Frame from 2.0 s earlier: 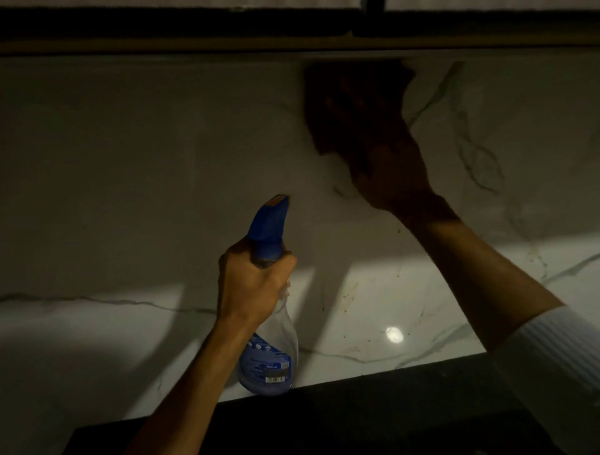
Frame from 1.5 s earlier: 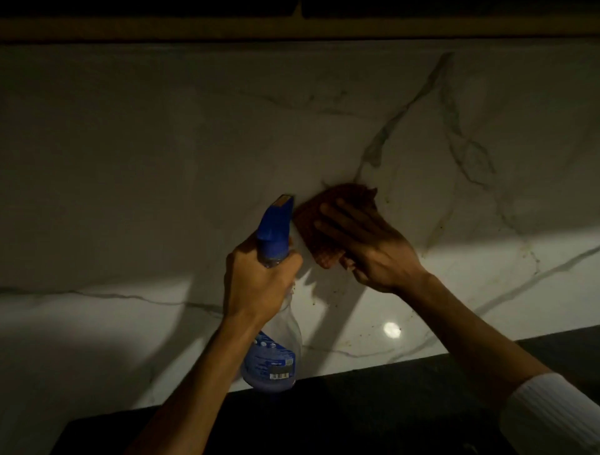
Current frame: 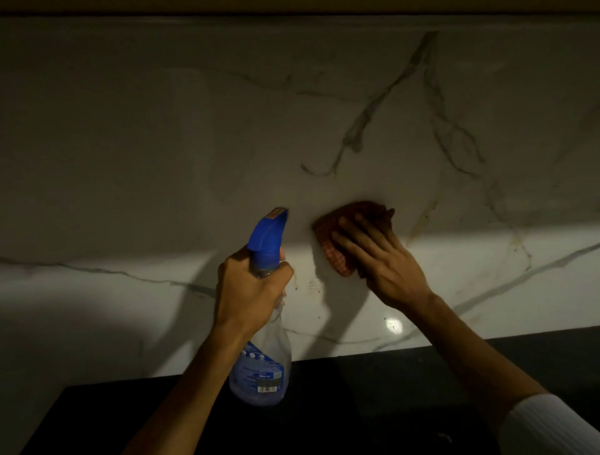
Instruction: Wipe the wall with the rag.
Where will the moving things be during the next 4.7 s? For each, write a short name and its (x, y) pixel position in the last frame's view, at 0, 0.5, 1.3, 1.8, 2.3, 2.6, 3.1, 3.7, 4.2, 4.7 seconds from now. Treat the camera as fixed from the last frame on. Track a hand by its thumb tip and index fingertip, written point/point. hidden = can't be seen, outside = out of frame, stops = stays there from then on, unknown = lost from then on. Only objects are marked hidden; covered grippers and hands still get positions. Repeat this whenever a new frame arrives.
clear spray bottle with blue nozzle: (263, 315) (247, 337) (212, 369) (219, 370) (205, 382) (194, 389) (168, 412) (162, 439) (175, 448) (207, 429)
red checkered rag: (351, 235) (331, 253) (272, 263) (343, 259) (290, 280) (274, 330) (249, 330) (256, 355) (276, 334) (340, 302)
left hand: (285, 267)/(283, 264) (273, 289)/(273, 279) (233, 315)/(229, 308) (243, 319)/(240, 317) (229, 327)/(228, 319) (220, 334)/(220, 329) (201, 355)/(199, 360) (196, 382)/(196, 375) (209, 389)/(210, 378) (243, 379)/(243, 365)
right hand: (359, 264)/(340, 228) (336, 283)/(319, 246) (282, 297)/(259, 261) (347, 291)/(331, 251) (304, 312)/(279, 275) (289, 353)/(258, 340) (261, 357)/(234, 337) (256, 377)/(238, 360) (290, 352)/(266, 340) (359, 324)/(327, 297)

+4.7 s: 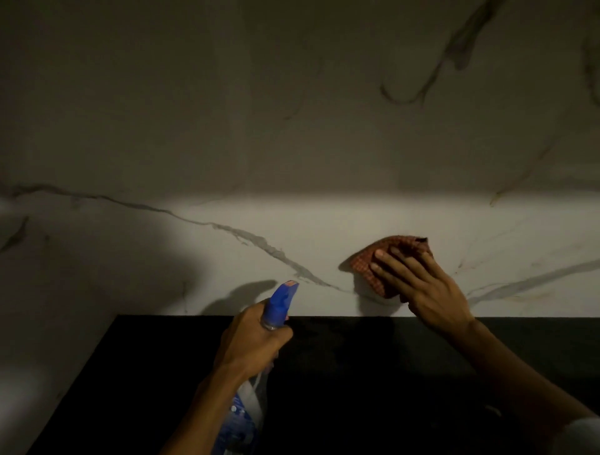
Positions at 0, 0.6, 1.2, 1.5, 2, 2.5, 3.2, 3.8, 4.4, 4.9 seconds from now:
clear spray bottle with blue nozzle: (252, 375) (280, 366) (322, 350) (344, 342) (358, 333) (368, 324) (358, 323) (411, 269) (423, 244) (469, 218)
red checkered rag: (391, 265) (431, 283) (431, 264) (409, 280) (460, 262) (438, 278) (469, 245) (545, 153) outside outside
left hand: (288, 332)/(287, 319) (318, 325)/(312, 321) (358, 309)/(357, 293) (382, 302)/(375, 296) (403, 299)/(392, 285) (407, 289)/(397, 276) (398, 287)/(384, 282) (459, 222)/(451, 212) (472, 190)/(463, 188) (517, 158)/(498, 164)
right hand: (411, 289)/(378, 258) (456, 307)/(420, 276) (423, 296)/(420, 252) (368, 292)/(418, 267) (426, 283)/(468, 249) (395, 281)/(455, 264) (431, 268)/(470, 225) (500, 199)/(528, 129) (583, 97)/outside outside

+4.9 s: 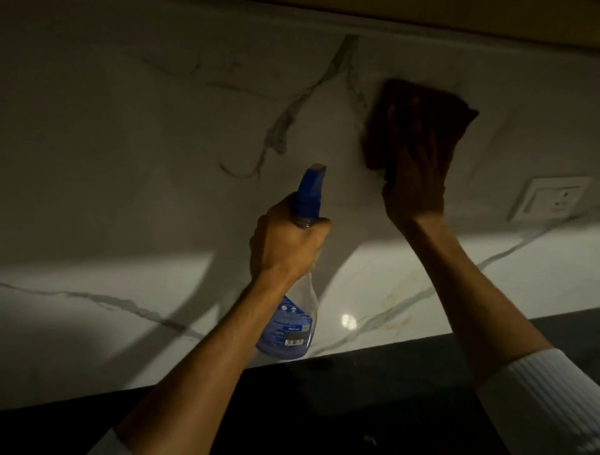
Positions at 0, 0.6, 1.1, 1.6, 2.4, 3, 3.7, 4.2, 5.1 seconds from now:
clear spray bottle with blue nozzle: (295, 272) (271, 300) (302, 320) (351, 300) (390, 268) (396, 266) (384, 291) (353, 298) (367, 302)
red checkered rag: (416, 127) (328, 210) (395, 175) (407, 197) (482, 109) (464, 183) (463, 192) (442, 172) (425, 253)
left hand: (322, 223)/(313, 227) (282, 248)/(277, 241) (325, 273)/(319, 256) (370, 257)/(361, 252) (408, 223)/(404, 216) (417, 224)/(406, 225) (402, 247)/(406, 246) (374, 258)/(364, 248) (389, 266)/(384, 254)
right hand: (404, 169)/(402, 111) (320, 243)/(288, 215) (403, 210)/(372, 171) (409, 225)/(384, 192) (464, 143)/(455, 94) (446, 214)/(442, 170) (452, 223)/(461, 186) (436, 196)/(446, 170) (416, 269)/(420, 245)

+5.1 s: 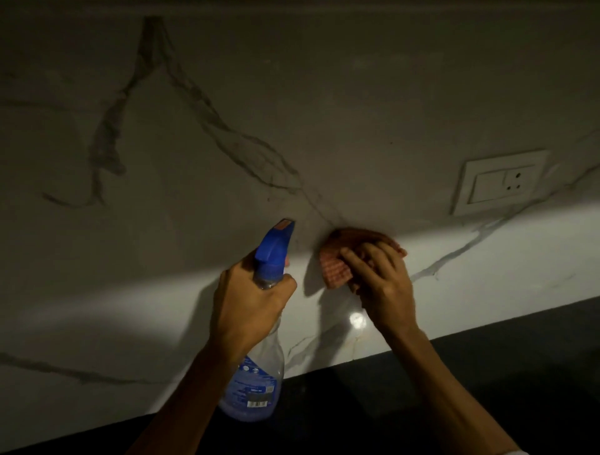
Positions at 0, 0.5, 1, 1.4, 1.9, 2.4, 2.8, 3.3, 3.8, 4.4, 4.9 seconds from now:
clear spray bottle with blue nozzle: (260, 328) (271, 315) (275, 312) (257, 334) (263, 356) (261, 387) (238, 418) (220, 439) (206, 444) (258, 404) (269, 400)
red checkered rag: (356, 255) (371, 167) (337, 245) (323, 207) (378, 251) (351, 308) (349, 310) (326, 311) (331, 353) (329, 328) (381, 329)
left hand: (289, 280)/(285, 265) (298, 266)/(287, 268) (299, 266)/(292, 266) (277, 281)/(274, 275) (292, 308)/(283, 306) (296, 337)/(294, 320) (276, 362)/(272, 348) (257, 380)/(256, 363) (243, 386)/(244, 372) (295, 359)/(292, 347) (305, 353)/(300, 338)
right hand: (349, 275)/(348, 247) (361, 184)/(364, 164) (330, 260)/(328, 237) (324, 227)/(326, 203) (371, 272)/(378, 245) (342, 328)/(342, 299) (340, 324)/(347, 300) (319, 330)/(325, 299) (323, 378)/(319, 350) (324, 344)/(324, 321) (374, 348)/(374, 321)

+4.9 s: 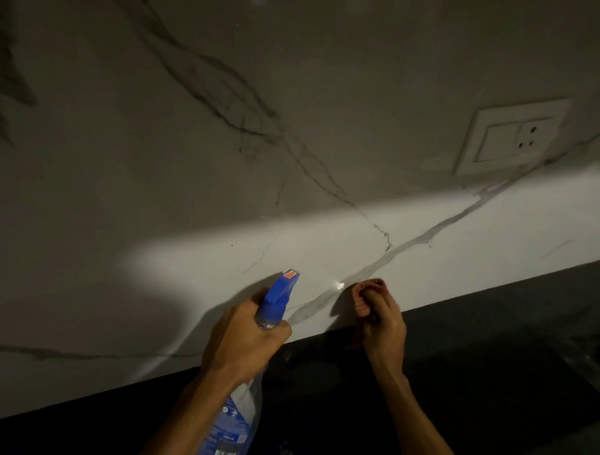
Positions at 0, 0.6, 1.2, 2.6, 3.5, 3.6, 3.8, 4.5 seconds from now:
clear spray bottle with blue nozzle: (246, 375) (263, 381) (242, 391) (221, 402) (258, 391) (267, 386) (291, 363) (316, 314)
red checkered rag: (368, 298) (327, 315) (383, 285) (325, 329) (375, 298) (390, 286) (389, 247) (452, 153)
left hand: (286, 326)/(282, 309) (305, 333)/(299, 318) (278, 341)/(272, 329) (251, 343)/(247, 347) (295, 338)/(292, 332) (303, 334)/(297, 318) (330, 316)/(317, 302) (346, 259)/(346, 246)
right hand: (360, 317)/(361, 290) (313, 336)/(309, 312) (386, 287)/(390, 271) (330, 354)/(310, 331) (370, 309)/(367, 289) (396, 285)/(400, 270) (379, 259)/(382, 239) (441, 170)/(456, 133)

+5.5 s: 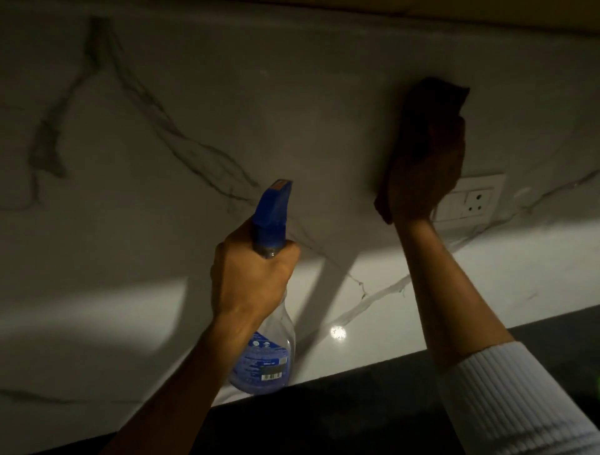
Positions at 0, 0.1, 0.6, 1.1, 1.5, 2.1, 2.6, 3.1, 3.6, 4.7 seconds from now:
clear spray bottle with blue nozzle: (266, 300) (263, 298) (240, 296) (209, 310) (179, 375) (199, 423) (191, 451) outside outside outside
red checkered rag: (427, 124) (386, 143) (395, 173) (343, 179) (275, 213) (359, 245) (290, 328) (316, 376) (238, 408) outside
left hand: (289, 246)/(280, 253) (288, 244)/(278, 253) (261, 240)/(254, 238) (228, 249)/(220, 258) (217, 312)/(211, 311) (237, 357)/(235, 347) (229, 384)/(220, 385) (220, 423)/(214, 420) (159, 427)/(162, 403) outside
right hand: (421, 122)/(435, 107) (374, 153)/(376, 132) (383, 167)/(397, 151) (328, 201)/(334, 169) (273, 226)/(265, 205) (360, 263)/(345, 234) (289, 357)/(268, 326) (304, 388)/(295, 369) (215, 425)/(219, 418) outside

